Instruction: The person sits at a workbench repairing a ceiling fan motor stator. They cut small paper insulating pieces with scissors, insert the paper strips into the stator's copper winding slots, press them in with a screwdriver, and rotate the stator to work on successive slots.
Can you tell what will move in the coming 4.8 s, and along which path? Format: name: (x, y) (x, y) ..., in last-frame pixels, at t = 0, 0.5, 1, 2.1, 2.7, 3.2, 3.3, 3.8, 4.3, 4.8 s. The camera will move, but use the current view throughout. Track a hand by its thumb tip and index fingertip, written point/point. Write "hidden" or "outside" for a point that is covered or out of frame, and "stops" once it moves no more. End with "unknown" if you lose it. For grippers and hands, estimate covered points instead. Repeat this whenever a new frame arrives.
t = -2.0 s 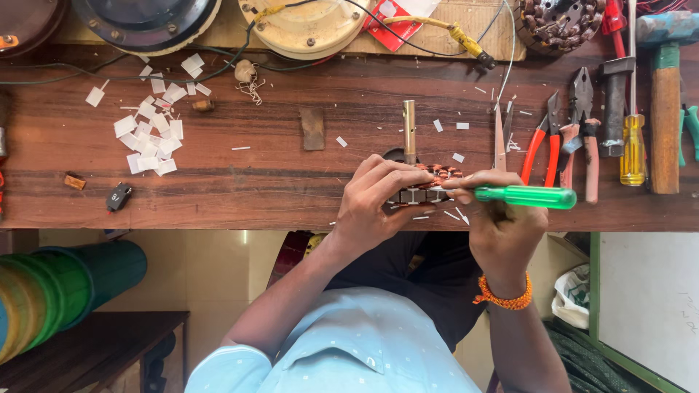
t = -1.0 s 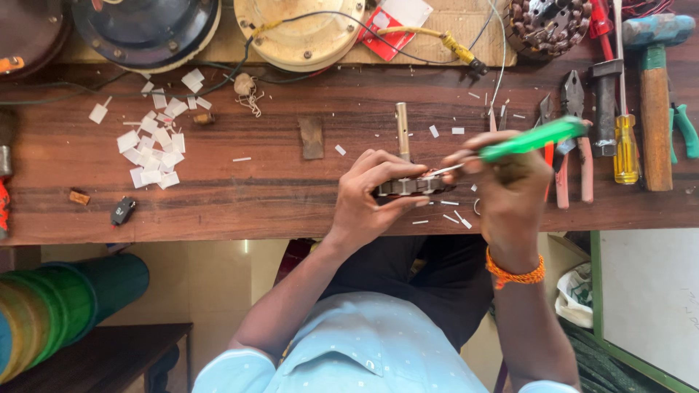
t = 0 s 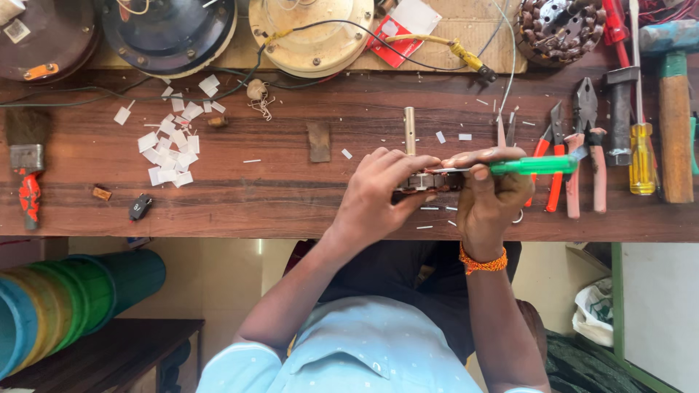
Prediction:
copper-wound fan stator with shaft: (428, 181) (425, 187) (428, 180) (428, 175) (419, 179) (414, 174) (417, 175) (427, 177) (423, 172) (423, 155)
green-handled screwdriver: (511, 167) (513, 201) (498, 200) (494, 211) (482, 145) (450, 153) stops
left hand: (428, 198)/(431, 162) (427, 196)/(443, 168) (432, 196)/(443, 161) (422, 189)/(426, 154) (403, 191)/(400, 156) (400, 189)/(398, 155) (400, 191)/(402, 158) (417, 189)/(423, 156) (406, 185)/(420, 141) (415, 178)/(429, 142)
right hand: (481, 167)/(485, 157) (468, 191)/(480, 183) (454, 194)/(467, 184) (453, 185)/(467, 181) (511, 158)/(516, 156) outside outside (470, 235)/(469, 230) (427, 200)/(439, 206) (437, 193)/(451, 199)

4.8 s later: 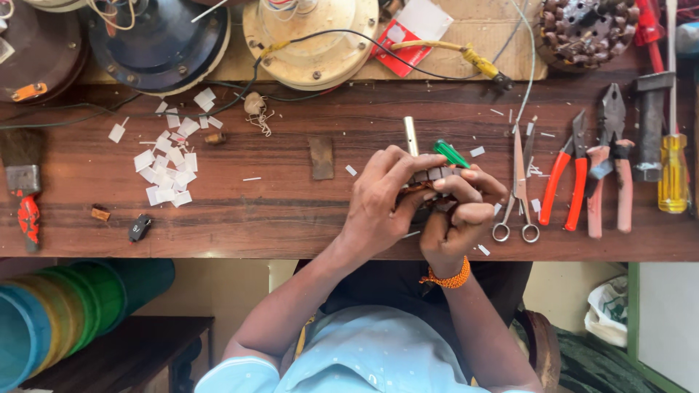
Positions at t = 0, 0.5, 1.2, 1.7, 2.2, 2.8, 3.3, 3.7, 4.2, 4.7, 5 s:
copper-wound fan stator with shaft: (431, 178) (433, 195) (430, 168) (417, 187) stops
small white insulating paper piece: hidden hidden hidden hidden (244, 124) (213, 131) (183, 138) (154, 145) (168, 220) (236, 254) hidden
left hand: (423, 193)/(438, 157) (438, 178)/(443, 110) (189, 118)/(179, 105) (208, 109)/(197, 99) (254, 125)/(251, 115) (223, 120)/(221, 117) (222, 125)/(220, 119) (153, 150)/(147, 145) (158, 222)/(151, 201) (227, 264)/(207, 230) (294, 236)/(297, 233)
right hand: (447, 205)/(461, 214) (459, 182)/(486, 163) (443, 145)/(469, 115) (450, 168)/(485, 135) (515, 192)/(511, 180) (468, 208)/(462, 199) (492, 229)/(486, 219) outside unknown

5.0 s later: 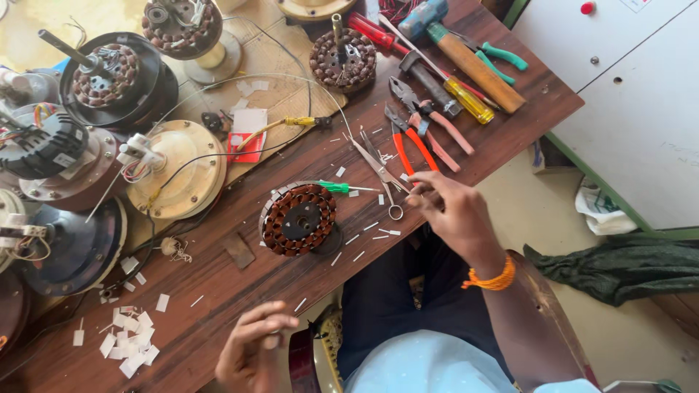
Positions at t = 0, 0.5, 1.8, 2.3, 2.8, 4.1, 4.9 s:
copper-wound fan stator with shaft: (298, 218) (298, 218) (298, 218) (298, 218) (298, 218) (332, 222) (321, 224)
steel scissors: (383, 175) (397, 198) (398, 280) (426, 180) (368, 172) stops
small white insulating paper piece: hidden hidden (372, 242) (356, 263) hidden (366, 216) (344, 216)
left hand: (268, 325)/(271, 321) (304, 298)/(313, 278) (368, 242)/(368, 238) (361, 268)/(356, 255) (366, 265)/(367, 261) (354, 227)/(334, 206) (355, 224)/(335, 196)
right hand: (406, 197)/(411, 172) (403, 238)/(409, 202) (423, 330)/(409, 311) (450, 204)/(454, 164) (399, 226)/(390, 209) (372, 212)/(370, 206) (357, 212)/(350, 209)

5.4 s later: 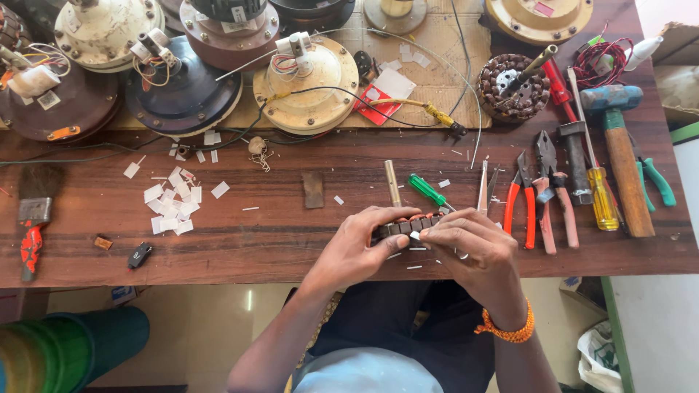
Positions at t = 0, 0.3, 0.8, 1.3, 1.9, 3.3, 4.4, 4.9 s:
copper-wound fan stator with shaft: (406, 227) (409, 226) (416, 218) (412, 239) (411, 243) (403, 228) (409, 230) (408, 240)
small white insulating paper piece: (415, 235) (413, 234) (417, 241) (422, 249) (418, 259) hidden (405, 246) (410, 261)
left hand: (406, 242)/(415, 209) (407, 242)/(416, 211) (410, 233)/(418, 203) (419, 262)/(413, 224) (418, 260)/(403, 236) (396, 241)/(386, 218) (402, 243)/(395, 224) (402, 260)/(397, 235)
right hand: (424, 242)/(426, 229) (425, 246)/(420, 234) (436, 243)/(419, 224) (427, 256)/(428, 219) (423, 260)/(423, 231) (498, 253)/(494, 243) (453, 259)/(444, 252) (417, 261)/(414, 255)

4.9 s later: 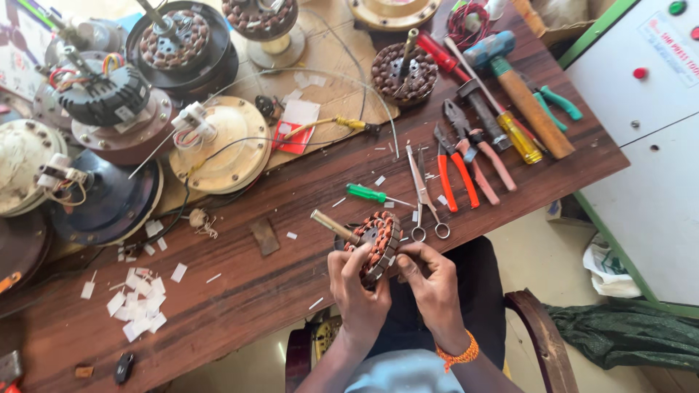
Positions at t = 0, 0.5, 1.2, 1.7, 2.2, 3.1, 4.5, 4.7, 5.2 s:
copper-wound fan stator with shaft: (375, 246) (381, 246) (395, 233) (339, 228) stops
steel scissors: (423, 195) (423, 195) (423, 195) (423, 195) (423, 195) (423, 195) (434, 227) (445, 252) (420, 317)
small white insulating paper piece: (392, 261) (412, 251) (439, 237) hidden hidden hidden hidden hidden hidden
small white insulating paper piece: hidden hidden hidden hidden (322, 82) hidden (402, 312) (396, 279) (395, 265)
left hand: (383, 264)/(364, 245) (396, 268)/(381, 260) (421, 251)/(396, 231) (355, 221)/(318, 189) (300, 257)/(249, 237) (237, 283)/(207, 260) (394, 309)/(397, 300) (388, 280)/(389, 270) (389, 261)/(390, 258)
right hand: (397, 259)/(395, 254) (411, 273)/(407, 268) (449, 238)/(445, 242) (433, 162)/(444, 163) (307, 68)/(310, 63) (340, 118)/(337, 109) (434, 264)/(455, 223) (444, 285)/(446, 240) (427, 377)/(400, 343)

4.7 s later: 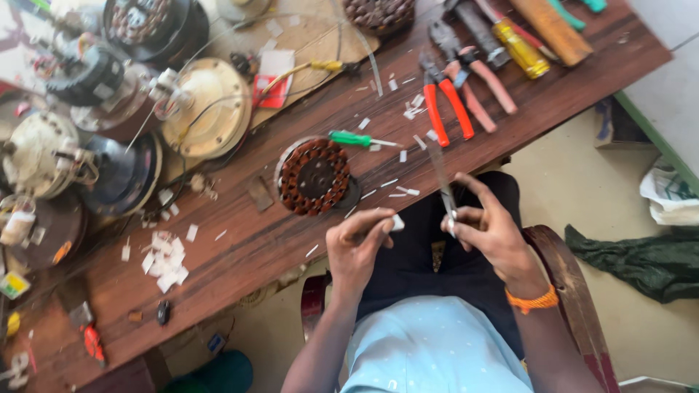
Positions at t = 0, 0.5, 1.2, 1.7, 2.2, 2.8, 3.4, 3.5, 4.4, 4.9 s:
steel scissors: (444, 191) (421, 257) (433, 241) (427, 249) (421, 250) (421, 251) (402, 128) (389, 124) (412, 131) (412, 131)
small white insulating paper piece: (396, 223) (396, 210) (381, 200) (389, 208) (394, 210) (394, 206) (368, 240) (356, 230) (383, 229) hidden
left hand: (388, 224)/(390, 215) (389, 205)/(392, 203) (375, 202)/(376, 200) (382, 207)/(384, 200) (389, 208)/(389, 201) (388, 203)/(391, 198) (369, 232)/(370, 229) (364, 216)/(363, 211) (376, 223)/(376, 220) (364, 222)/(363, 220)
right hand: (451, 226)/(454, 179) (434, 312)/(411, 283) (443, 289)/(430, 272) (437, 308)/(417, 272) (438, 301)/(417, 279) (435, 298)/(424, 288) (406, 154)/(413, 138) (400, 153)/(406, 143) (383, 228)/(382, 222) (369, 231)/(366, 224)

